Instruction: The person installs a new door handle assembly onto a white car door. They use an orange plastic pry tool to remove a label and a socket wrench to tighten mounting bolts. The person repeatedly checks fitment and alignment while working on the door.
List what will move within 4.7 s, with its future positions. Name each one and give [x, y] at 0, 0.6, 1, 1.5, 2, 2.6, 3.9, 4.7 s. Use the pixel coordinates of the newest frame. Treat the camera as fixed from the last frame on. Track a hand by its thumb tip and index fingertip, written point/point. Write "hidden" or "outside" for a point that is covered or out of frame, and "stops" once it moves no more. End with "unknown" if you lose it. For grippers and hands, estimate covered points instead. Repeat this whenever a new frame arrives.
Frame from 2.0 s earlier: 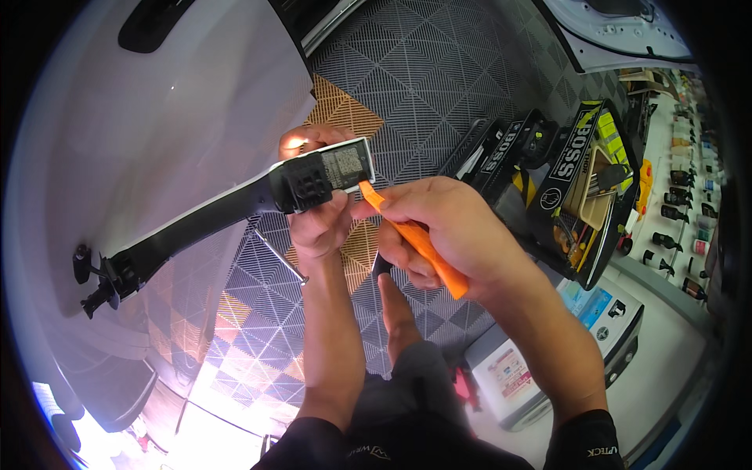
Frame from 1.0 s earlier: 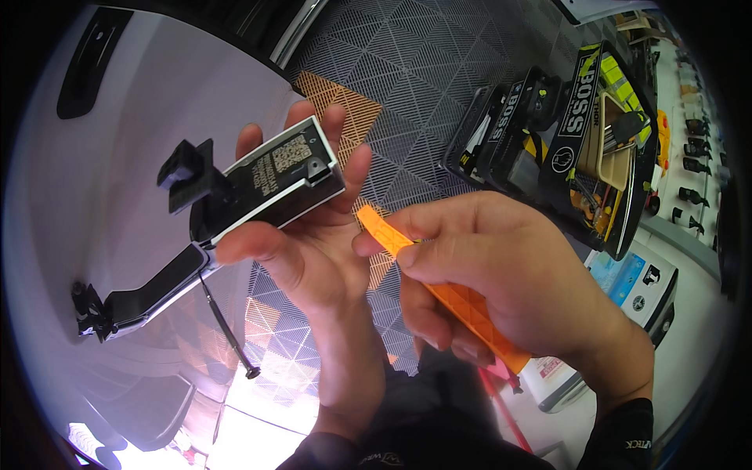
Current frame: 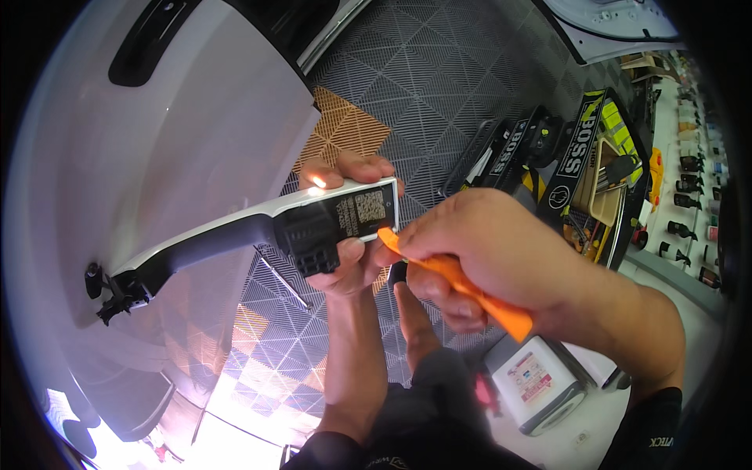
black and white car door handle assembly: [247, 230] [237, 226] [240, 222] [233, 212] [237, 211] [224, 223] [218, 234] [219, 239]
orange plastic pry tool: [456, 277] [454, 231] [450, 229] [409, 251] [407, 247] [423, 229] [436, 232] [428, 230]
chrome socket wrench: [280, 277] [267, 274] [265, 276] [262, 267] [269, 262] [267, 287] stops
left hand: [357, 254]/[328, 173] [348, 228]/[305, 146] [327, 231]/[290, 132] [327, 210]/[290, 129] [334, 203]/[298, 133] [217, 273]/[276, 152] [289, 309]/[298, 138] [295, 303]/[286, 142]
right hand: [408, 239]/[391, 272] [394, 189]/[372, 227] [403, 186]/[373, 229] [362, 200]/[364, 234] [367, 193]/[361, 226] [370, 185]/[352, 225] [389, 182]/[360, 225] [373, 179]/[352, 223]

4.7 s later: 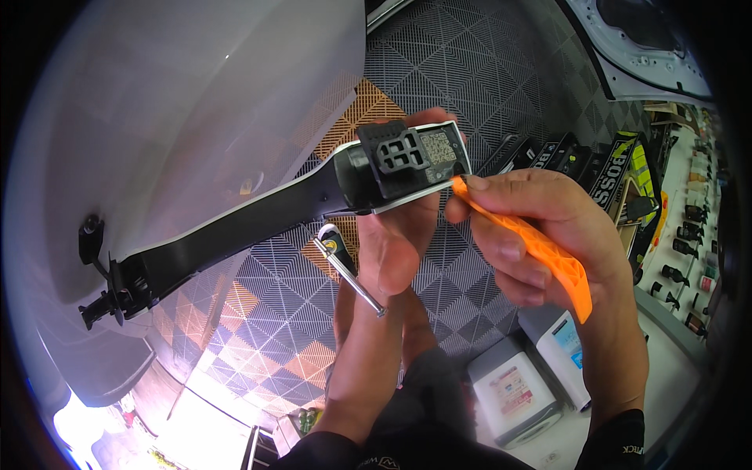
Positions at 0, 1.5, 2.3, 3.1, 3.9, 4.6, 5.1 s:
black and white car door handle assembly: [288, 207] [286, 201] [300, 198] [297, 187] [319, 209] [342, 229] [322, 204]
orange plastic pry tool: [529, 237] [526, 245] [500, 277] [477, 231] [517, 284] [623, 264] [553, 277]
chrome socket wrench: [347, 274] [353, 266] [344, 259] [345, 252] [365, 301] [371, 320] [363, 288]
left hand: [378, 295]/[387, 112] [447, 192]/[415, 123] [452, 225]/[427, 151] [456, 212]/[426, 124] [434, 251]/[420, 110] [455, 258]/[432, 125] [460, 213]/[413, 121]
right hand: [479, 175]/[452, 217] [482, 190]/[464, 223] [485, 257]/[449, 277] [477, 232]/[462, 261] [519, 250]/[472, 272] [629, 266]/[597, 233] [546, 242]/[518, 268]

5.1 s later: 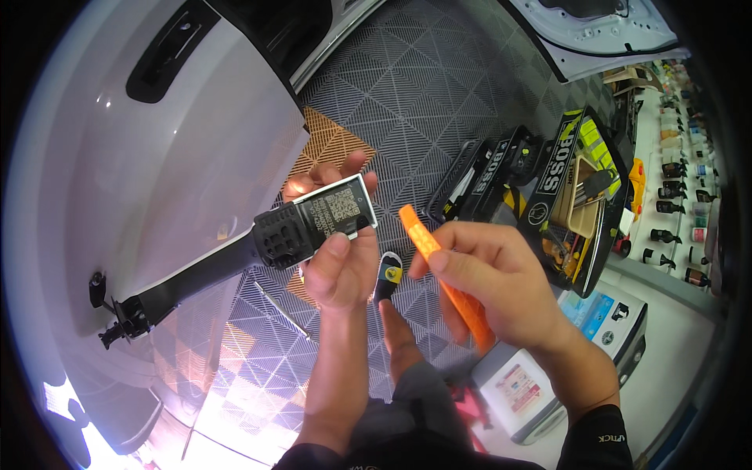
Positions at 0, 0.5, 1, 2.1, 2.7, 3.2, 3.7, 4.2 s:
black and white car door handle assembly: [241, 251] [238, 254] [219, 270] [218, 280] [222, 277] [229, 306] [237, 303] [231, 297]
orange plastic pry tool: [450, 280] [441, 280] [275, 253] [288, 226] [289, 227] [309, 302] [313, 350] [308, 341]
chrome socket wrench: [280, 309] [275, 304] [288, 313] [306, 321] [316, 314] [301, 361] [308, 384] [313, 377]
left hand: [346, 240]/[305, 172] [354, 254]/[312, 172] [355, 256]/[323, 197] [372, 244]/[346, 211] [376, 249]/[323, 202] [360, 320]/[304, 279] [337, 377]/[301, 339] [334, 371]/[301, 332]
right hand: [430, 250]/[416, 277] [429, 255]/[417, 282] [314, 279]/[294, 236] [322, 250]/[302, 236] [321, 243]/[305, 231] [336, 317]/[327, 296] [332, 372]/[346, 352] [328, 363]/[341, 342]

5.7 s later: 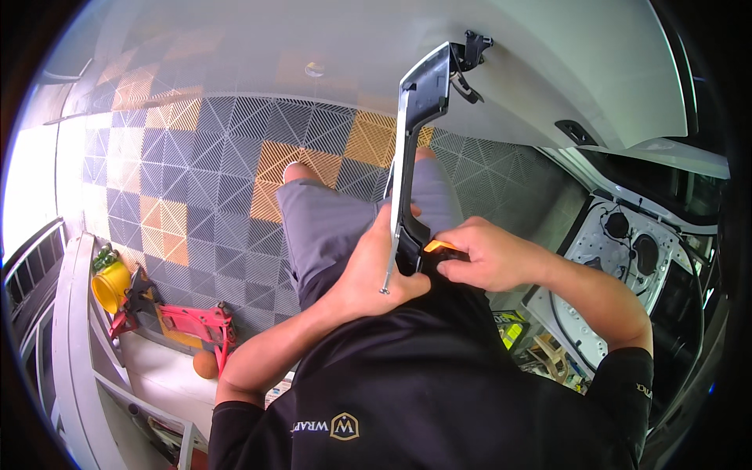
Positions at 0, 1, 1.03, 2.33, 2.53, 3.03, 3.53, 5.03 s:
black and white car door handle assembly: [405, 159] [411, 169] [411, 169] [413, 156] [413, 155] [414, 153] [419, 147] [480, 202]
orange plastic pry tool: [441, 244] [447, 243] [446, 243] [460, 229] [458, 228] [456, 232] [458, 218] [519, 298]
chrome socket wrench: [391, 258] [392, 254] [390, 253] [397, 250] [396, 248] [392, 246] [390, 237] [473, 242]
left hand: [417, 274]/[416, 216] [433, 266]/[424, 220] [434, 266]/[425, 221] [437, 254]/[424, 208] [432, 252]/[421, 214] [427, 253]/[413, 202] [432, 247]/[419, 203] [490, 270]/[497, 213]
right hand: [444, 268]/[439, 260] [457, 267]/[463, 262] [458, 268]/[463, 262] [447, 250]/[458, 253] [448, 250]/[460, 250] [448, 253]/[460, 249] [444, 243]/[454, 224] [488, 289]/[512, 253]

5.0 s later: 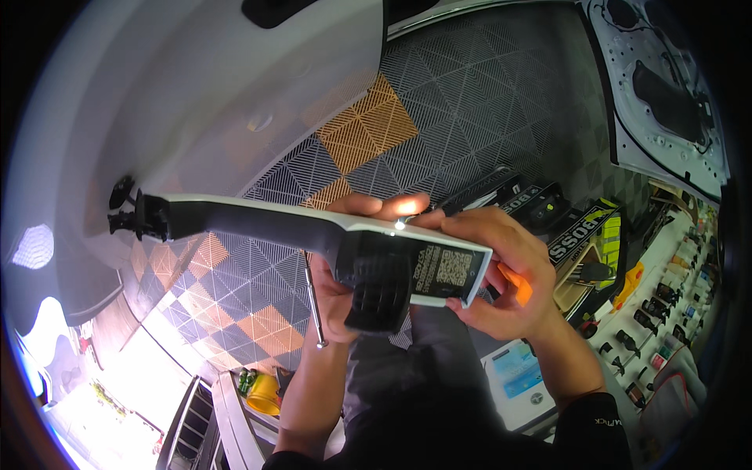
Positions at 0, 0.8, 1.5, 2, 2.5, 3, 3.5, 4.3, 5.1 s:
black and white car door handle assembly: [305, 230] [308, 219] [301, 221] [294, 224] [297, 224] [303, 224] [312, 237] [314, 226] [320, 221]
orange plastic pry tool: [515, 282] [518, 255] [511, 260] [504, 254] [508, 266] [514, 277] [530, 298] [522, 265] [499, 243]
left hand: [377, 315]/[373, 193] [411, 283]/[372, 185] [402, 284]/[374, 186] [378, 273]/[357, 191] [380, 282]/[371, 179] [373, 292]/[374, 173] [369, 323]/[366, 185] [381, 295]/[363, 213] [316, 260]/[358, 195]
right hand: [453, 297]/[447, 225] [451, 278]/[448, 199] [445, 280]/[446, 204] [442, 274]/[446, 199] [446, 284]/[449, 205] [447, 290]/[455, 211] [454, 310]/[464, 220] [449, 280]/[462, 189] [442, 249]/[440, 183]

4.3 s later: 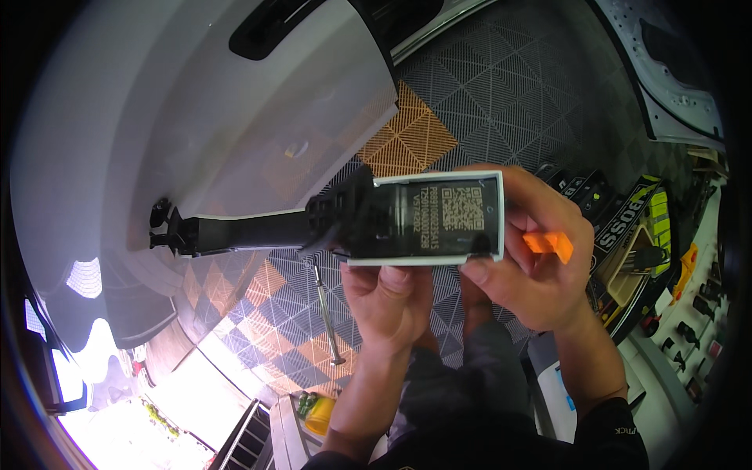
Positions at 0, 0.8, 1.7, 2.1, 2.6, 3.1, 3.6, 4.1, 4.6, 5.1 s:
black and white car door handle assembly: [323, 226] [333, 222] [337, 233] [338, 233] [340, 230] [337, 232] [325, 232] [319, 235] [318, 232] [333, 242]
orange plastic pry tool: [549, 244] [525, 226] [534, 266] [533, 266] [528, 259] [520, 262] [504, 258] [504, 259] [508, 255] [499, 254]
chrome socket wrench: [325, 310] [327, 305] [355, 329] [353, 332] [344, 318] [342, 316] [334, 299] [334, 305] [336, 299] hidden
left hand: [395, 289]/[374, 211] [334, 261]/[369, 195] [313, 308]/[372, 184] [317, 308]/[374, 189] [315, 299]/[366, 195] [318, 291]/[359, 200] [364, 288]/[370, 192] [384, 298]/[387, 206] [453, 380]/[445, 337] [391, 318]/[398, 234]
right hand: [469, 270]/[470, 172] [462, 239]/[453, 173] [463, 279]/[459, 199] [462, 282]/[461, 199] [459, 278]/[462, 189] [449, 277]/[454, 195] [450, 294]/[444, 191] [470, 308]/[448, 204] [459, 293]/[448, 203] [455, 280]/[436, 197]

